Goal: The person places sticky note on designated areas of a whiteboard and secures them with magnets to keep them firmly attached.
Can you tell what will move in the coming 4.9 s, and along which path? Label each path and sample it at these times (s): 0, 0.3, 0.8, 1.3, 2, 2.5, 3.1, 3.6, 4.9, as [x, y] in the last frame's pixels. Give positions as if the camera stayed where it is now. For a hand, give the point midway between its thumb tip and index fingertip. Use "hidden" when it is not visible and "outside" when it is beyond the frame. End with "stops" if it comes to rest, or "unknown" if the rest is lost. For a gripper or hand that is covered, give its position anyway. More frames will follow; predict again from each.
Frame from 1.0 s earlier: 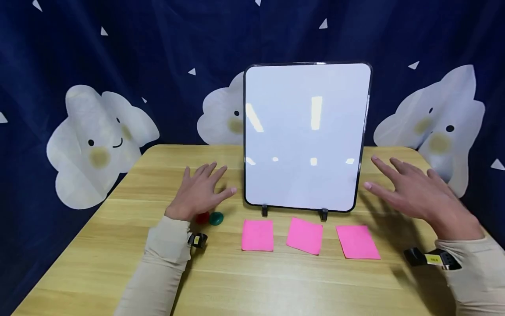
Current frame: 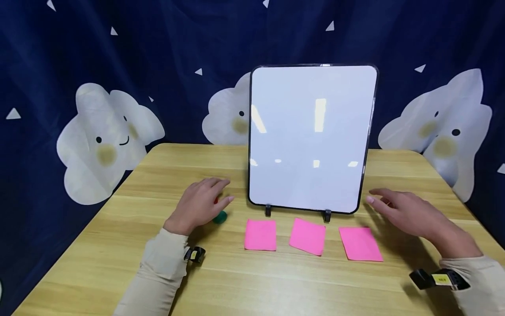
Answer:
pink sticky note: [361, 244] [361, 244] [361, 244] [360, 244] [361, 243] [360, 242] [361, 239] [355, 238] [355, 235]
left hand: [229, 191] [227, 194] [226, 199] [214, 199] [212, 204] [206, 210] [207, 213] [207, 218] [206, 219]
right hand: [368, 198] [363, 212] [363, 231] [361, 237] [364, 237] [369, 234] [366, 228] [359, 224] [360, 221]

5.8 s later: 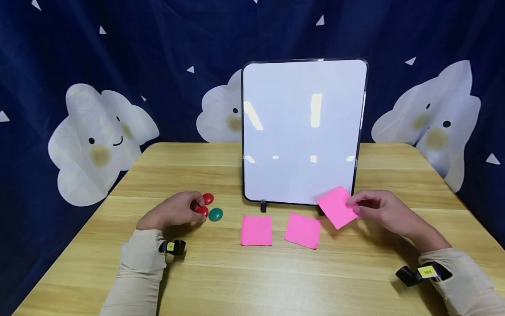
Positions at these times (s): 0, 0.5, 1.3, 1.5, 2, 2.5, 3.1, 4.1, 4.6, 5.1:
pink sticky note: [339, 207] [338, 205] [341, 194] [341, 194] [340, 186] [340, 172] [340, 158] [341, 144] stops
round red magnet: [201, 212] [203, 204] [207, 198] [208, 197] [211, 197] [211, 195] [213, 195] [214, 195] [221, 194] [233, 185]
left hand: [202, 216] [204, 209] [209, 200] [211, 201] [213, 202] [214, 199] [214, 197] [215, 197] [222, 196] [235, 190]
right hand: [351, 206] [350, 204] [352, 196] [352, 194] [351, 185] [353, 172] [352, 157] [353, 142] stops

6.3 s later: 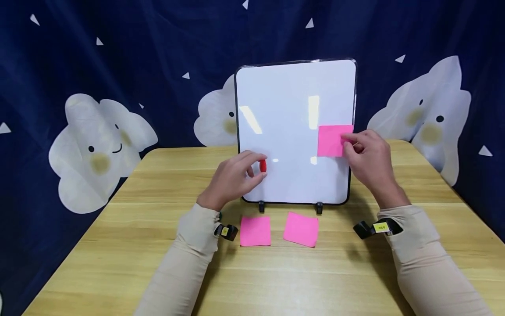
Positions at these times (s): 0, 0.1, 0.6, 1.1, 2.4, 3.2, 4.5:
round red magnet: [263, 165] [265, 163] [274, 160] [287, 155] [306, 143] [322, 135] [332, 128]
left hand: [264, 167] [266, 166] [276, 161] [289, 156] [309, 142] [324, 136] [332, 134]

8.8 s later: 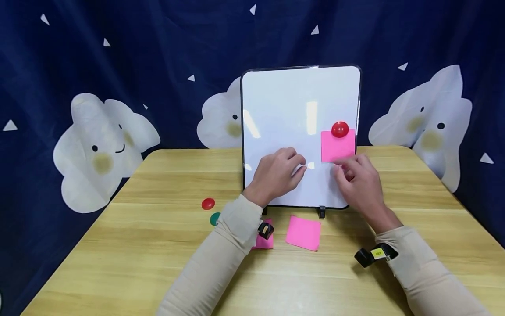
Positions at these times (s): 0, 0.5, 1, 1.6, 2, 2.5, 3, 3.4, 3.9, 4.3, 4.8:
left hand: [302, 166] [293, 178] [288, 188] [272, 192] [268, 192] [251, 192] [235, 191] [224, 192] [216, 198] [211, 200] [210, 204]
right hand: [335, 166] [316, 186] [304, 211] [301, 224] [300, 231] [300, 231] [300, 232] [299, 231] [299, 231] [301, 233] [303, 233]

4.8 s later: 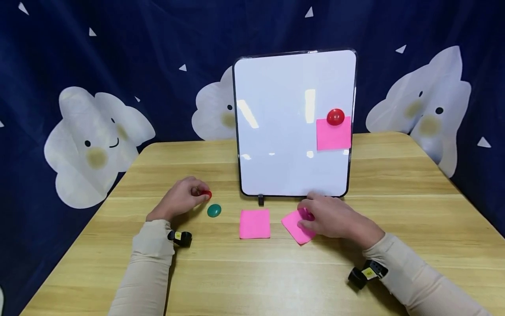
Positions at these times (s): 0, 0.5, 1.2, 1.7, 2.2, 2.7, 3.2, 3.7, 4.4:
pink sticky note: [301, 226] [300, 226] [299, 225] [298, 224] [295, 223] [294, 222] [295, 220] [293, 216] [293, 212]
right hand: [300, 222] [301, 222] [299, 219] [295, 216] [295, 212] [296, 217] [296, 217] [294, 213] [294, 209]

